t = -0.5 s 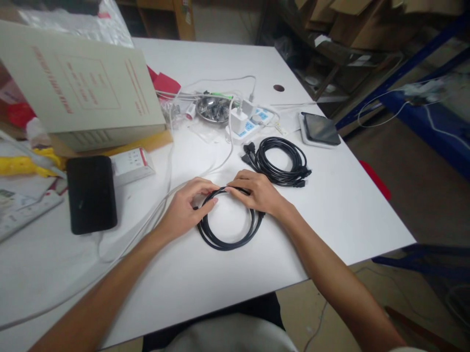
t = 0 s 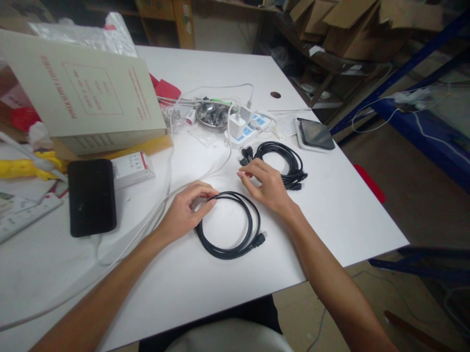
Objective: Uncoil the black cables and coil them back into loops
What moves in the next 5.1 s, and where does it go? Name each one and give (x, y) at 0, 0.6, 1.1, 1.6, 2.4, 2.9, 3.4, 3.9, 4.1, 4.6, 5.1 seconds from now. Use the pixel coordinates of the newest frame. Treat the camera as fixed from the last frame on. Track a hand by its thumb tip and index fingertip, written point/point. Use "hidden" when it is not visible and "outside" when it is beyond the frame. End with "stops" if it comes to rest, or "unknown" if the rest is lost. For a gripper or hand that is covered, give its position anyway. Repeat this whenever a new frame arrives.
black cable: (278, 162) (278, 160) (279, 155) (297, 145) (376, 160) (222, 209) (227, 212) (401, 234) (457, 265) (394, 274) (223, 219)
left hand: (217, 201)/(220, 197) (214, 197)/(217, 193) (215, 197)/(216, 194) (214, 197)/(215, 195) (209, 194)/(211, 188) (201, 193)/(205, 203) (202, 191)/(206, 198) (186, 183)/(192, 190) (183, 184)/(190, 187) (196, 189)/(201, 193) (202, 188)/(214, 186)
right hand: (242, 174)/(238, 174) (256, 165)/(263, 169) (268, 152)/(270, 160) (301, 142)/(292, 149) (434, 161)/(382, 174) (208, 222)/(213, 220) (279, 212)/(267, 211) unknown

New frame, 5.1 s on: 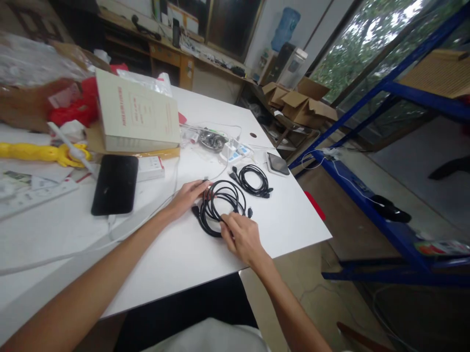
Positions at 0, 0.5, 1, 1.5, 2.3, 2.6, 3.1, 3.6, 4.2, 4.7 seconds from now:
black cable: (225, 201) (224, 200) (224, 200) (225, 201) (223, 214) (225, 212) stops
left hand: (210, 183)/(214, 186) (216, 191)/(216, 188) (217, 195)/(216, 188) (218, 195)/(217, 186) (216, 199)/(218, 194) (219, 204)/(222, 192) (218, 197)/(219, 192) (217, 196)/(219, 193) (218, 195)/(218, 193) (189, 166)/(188, 169)
right hand: (224, 225)/(219, 220) (211, 229)/(213, 215) (232, 197)/(236, 183) (236, 187)/(233, 180) (237, 184)/(237, 182) (242, 186)/(248, 181) (244, 184)/(248, 188) (245, 182)/(249, 188) (242, 185)/(248, 189) (242, 186)/(247, 189)

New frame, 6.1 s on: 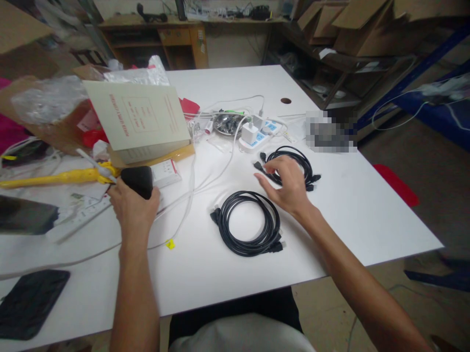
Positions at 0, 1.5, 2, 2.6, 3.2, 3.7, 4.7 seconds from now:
black cable: (289, 166) (289, 166) (289, 166) (296, 165) (300, 162) (302, 164) hidden
left hand: (156, 191)/(121, 179) (171, 181)/(146, 161) (217, 200)/(224, 195) (222, 201)/(230, 198) (233, 209)/(241, 198) (241, 202)/(252, 188) (238, 199)/(243, 192)
right hand: (256, 176)/(261, 170) (168, 180)/(177, 176) (278, 186)/(287, 173) (285, 182)/(292, 180) (303, 173)/(302, 174) (316, 170)/(307, 173) unknown

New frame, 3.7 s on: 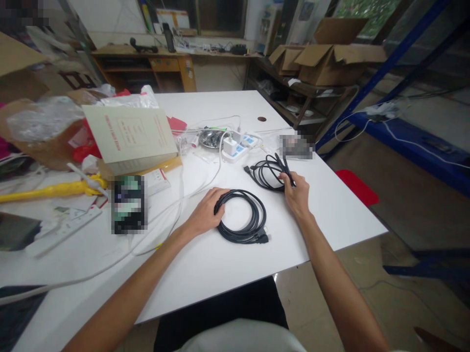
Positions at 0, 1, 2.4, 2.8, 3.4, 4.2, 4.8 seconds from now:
black cable: (273, 170) hidden hidden (414, 200) (349, 288) (264, 210) (229, 227)
left hand: (223, 205)/(233, 192) (220, 201)/(224, 195) (237, 231)/(238, 204) (276, 300)/(285, 288) (198, 316)/(216, 311) (170, 248)/(182, 237) (205, 239)/(213, 231)

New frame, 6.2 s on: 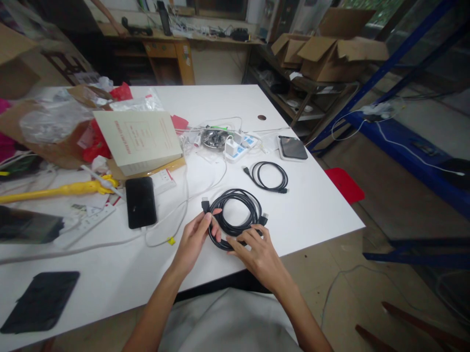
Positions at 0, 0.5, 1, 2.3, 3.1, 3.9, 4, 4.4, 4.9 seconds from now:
black cable: (232, 223) (237, 211) stops
black cable: (269, 177) (269, 177) (269, 177) (276, 178) (274, 195) (250, 211) (258, 209) (277, 211) (285, 224)
left hand: (211, 213)/(221, 210) (221, 210)/(219, 205) (223, 211)/(216, 195) (213, 205)/(212, 196) (217, 216)/(218, 207) (219, 212)/(224, 218) (215, 211)/(221, 214) (185, 203)/(191, 201) (175, 196)/(184, 197)
right hand: (231, 250)/(226, 238) (236, 234)/(235, 224) (236, 235)/(239, 221) (268, 187)/(272, 191) (277, 206)/(270, 213) (282, 220)/(268, 219) (306, 218)/(288, 216) (439, 247)/(386, 233) outside/(432, 248)

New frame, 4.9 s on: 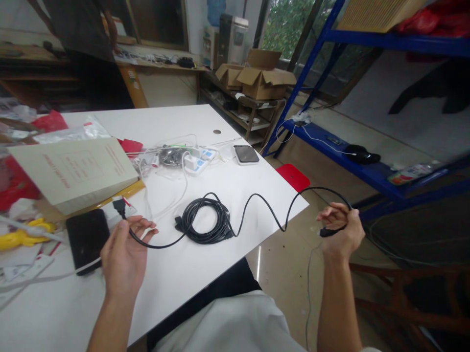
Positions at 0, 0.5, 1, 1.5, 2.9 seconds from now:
black cable: (206, 221) (206, 221) (206, 221) (206, 221) (232, 194)
black cable: (206, 219) (206, 219) (206, 219) (206, 219) (232, 194)
black cable: (206, 218) (206, 218) (206, 218) (206, 218) (231, 190)
black cable: (239, 217) (191, 229) (185, 230) (202, 216) (230, 189)
left hand: (130, 220)/(141, 219) (164, 228)/(180, 222) (164, 230)/(175, 226) (193, 219)/(193, 214) (192, 223)/(191, 216)
right hand: (357, 209)/(332, 206) (210, 252)/(196, 247) (195, 264)/(183, 260) (216, 239)/(203, 235) (234, 209)/(233, 199)

